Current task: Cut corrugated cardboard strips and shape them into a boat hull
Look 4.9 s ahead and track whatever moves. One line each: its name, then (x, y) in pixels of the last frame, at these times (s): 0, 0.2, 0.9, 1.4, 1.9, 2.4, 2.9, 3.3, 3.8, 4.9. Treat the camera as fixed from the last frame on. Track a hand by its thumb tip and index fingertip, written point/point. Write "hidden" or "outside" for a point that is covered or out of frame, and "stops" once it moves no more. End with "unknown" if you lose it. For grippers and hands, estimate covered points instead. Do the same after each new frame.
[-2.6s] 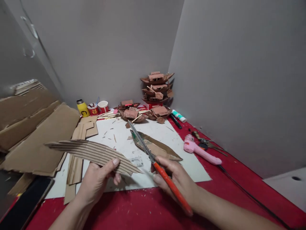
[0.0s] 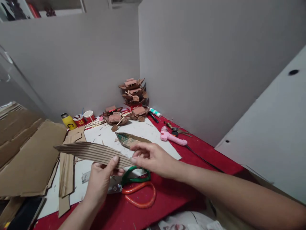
leaf-shaped corrugated cardboard piece: (95, 153) (107, 148) (124, 153) (126, 144) (129, 137) (135, 133) (135, 140) (137, 140) (136, 141) (138, 143)
cardboard boat hull: (133, 141) (133, 141) (133, 141) (133, 141) (133, 141) (133, 141) (133, 141) (133, 141) (138, 140) (139, 140)
left hand: (118, 158)/(120, 160) (121, 151)/(123, 158) (129, 148)/(128, 151) (133, 143)/(132, 143) (125, 141)/(124, 141) (117, 128)/(116, 131) (120, 128)/(118, 133) (123, 128)/(122, 131) (123, 130)/(121, 130) (126, 133)/(124, 126)
right hand: (131, 160)/(130, 155) (135, 158)/(139, 161) (140, 147)/(138, 145) (141, 144)/(141, 145) (141, 142)/(141, 144) (145, 137)/(139, 134) (147, 140)/(142, 138) (148, 144)/(146, 141) (149, 149)/(151, 152) (152, 150)/(152, 148)

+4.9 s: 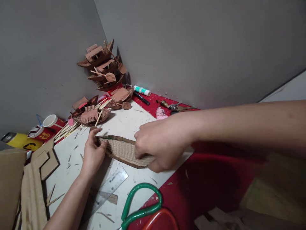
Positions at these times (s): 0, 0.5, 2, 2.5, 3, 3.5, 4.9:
leaf-shaped corrugated cardboard piece: (128, 152) (133, 165) (113, 145) (111, 142) (112, 140) (115, 141) (108, 127)
cardboard boat hull: (127, 162) (126, 175) (125, 147) (124, 147) (124, 144) (125, 145) (99, 118)
left hand: (108, 140)/(103, 129) (107, 138)/(95, 125) (117, 145)/(115, 140) (114, 142)/(113, 139) (120, 147)/(117, 142) (123, 150)/(121, 145) (102, 139)/(104, 139)
right hand: (152, 166)/(150, 160) (110, 140)/(113, 141) (108, 124)/(103, 122) (110, 135)/(107, 132) (110, 132)/(107, 129) (107, 119)/(102, 120) (113, 108)/(111, 107)

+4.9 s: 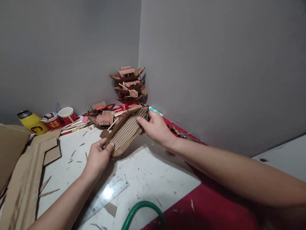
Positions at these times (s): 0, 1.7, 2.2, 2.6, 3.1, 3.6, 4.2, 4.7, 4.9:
leaf-shaped corrugated cardboard piece: (127, 132) (122, 146) (127, 158) (128, 165) (136, 175) (137, 175) (137, 175) (110, 142) (122, 150)
cardboard boat hull: (122, 121) (126, 137) (134, 150) (137, 158) (148, 172) (151, 175) (151, 173) (107, 133) (127, 140)
scissors with green and orange handles: (142, 217) (142, 217) (142, 217) (142, 217) (142, 217) (142, 217) (142, 217) (142, 217) outside
left hand: (118, 142)/(118, 142) (110, 141)/(108, 140) (114, 145)/(112, 144) (116, 147)/(115, 147) (122, 153)/(122, 151) (126, 151)/(124, 150) (125, 148)/(124, 150) (111, 138)/(110, 139) (110, 138)/(108, 140)

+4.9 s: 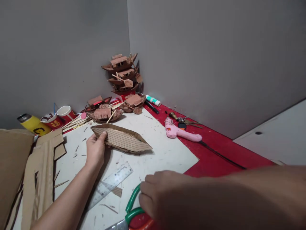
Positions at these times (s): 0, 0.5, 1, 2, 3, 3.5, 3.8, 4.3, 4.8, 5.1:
leaf-shaped corrugated cardboard piece: (122, 141) (124, 143) (127, 144) (124, 141) (124, 140) (125, 138) (127, 139) (125, 142) (122, 151) (128, 157)
cardboard boat hull: (125, 131) (129, 134) (132, 136) (126, 150) (129, 148) (131, 147) (133, 147) (137, 150) (145, 146) (145, 146)
scissors with green and orange handles: (131, 216) (138, 212) (166, 134) (138, 130) (136, 129) (138, 126) (138, 126) (137, 127) (141, 131) (141, 138)
left hand: (109, 131)/(107, 133) (111, 132)/(109, 132) (113, 133)/(111, 131) (109, 131)/(104, 128) (109, 129)/(105, 126) (107, 131)/(100, 123) (109, 133)/(104, 128) (107, 132)/(101, 134) (91, 124)/(83, 122) (90, 127)/(82, 123)
right hand: (152, 205)/(153, 209) (174, 215)/(168, 212) (171, 164)/(165, 154) (138, 139)/(145, 137) (141, 143)/(144, 138) (142, 140)/(146, 136) (141, 140)/(145, 137) (142, 139)/(148, 137) (140, 144)/(149, 139) (143, 154)/(151, 143)

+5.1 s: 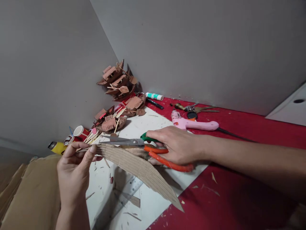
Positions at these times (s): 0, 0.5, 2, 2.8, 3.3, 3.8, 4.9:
leaf-shaped corrugated cardboard piece: (134, 167) (138, 167) (137, 154) (138, 160) (150, 170) (157, 170) (152, 171)
cardboard boat hull: (141, 155) (141, 155) (141, 155) (141, 175) (139, 183) (148, 178) (145, 177)
scissors with green and orange handles: (144, 144) (146, 147) (148, 134) (136, 136) (135, 133) stops
left hand: (94, 148)/(88, 146) (97, 150)/(89, 149) (115, 146)/(110, 150) (118, 151)/(114, 147) (122, 151)/(119, 145) (127, 149)/(130, 147) (128, 149)/(124, 143)
right hand: (148, 161)/(156, 148) (151, 156)/(160, 149) (153, 138)/(162, 136) (142, 139)/(142, 134) (130, 159)/(130, 151) (137, 154)/(132, 150) (132, 153)/(133, 154)

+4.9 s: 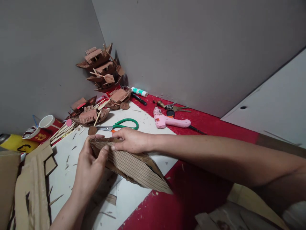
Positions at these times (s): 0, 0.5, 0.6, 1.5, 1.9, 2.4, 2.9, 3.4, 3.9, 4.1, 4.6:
leaf-shaped corrugated cardboard piece: (131, 166) (127, 164) (126, 163) (125, 163) (107, 145) (77, 136) (101, 131) (113, 172) (115, 171) (113, 172) (117, 170)
cardboard boat hull: (125, 176) (123, 172) (121, 174) (120, 174) (106, 156) (69, 124) (92, 120) (124, 177) (124, 175) (123, 174) (128, 173)
left hand: (108, 144)/(103, 138) (103, 142)/(100, 137) (102, 141)/(99, 136) (106, 142)/(105, 144) (86, 137)/(84, 134) (63, 141)/(60, 135) (88, 143)/(85, 137) (113, 148)/(112, 135) stops
right hand: (112, 148)/(113, 149) (112, 150)/(115, 150) (113, 150)/(115, 150) (111, 149)/(112, 149) (112, 143)/(114, 145) (104, 134)/(99, 119) (117, 115)/(118, 117) (116, 144)/(115, 145) (115, 143)/(110, 141) (113, 143)/(109, 141) (113, 139)/(110, 140)

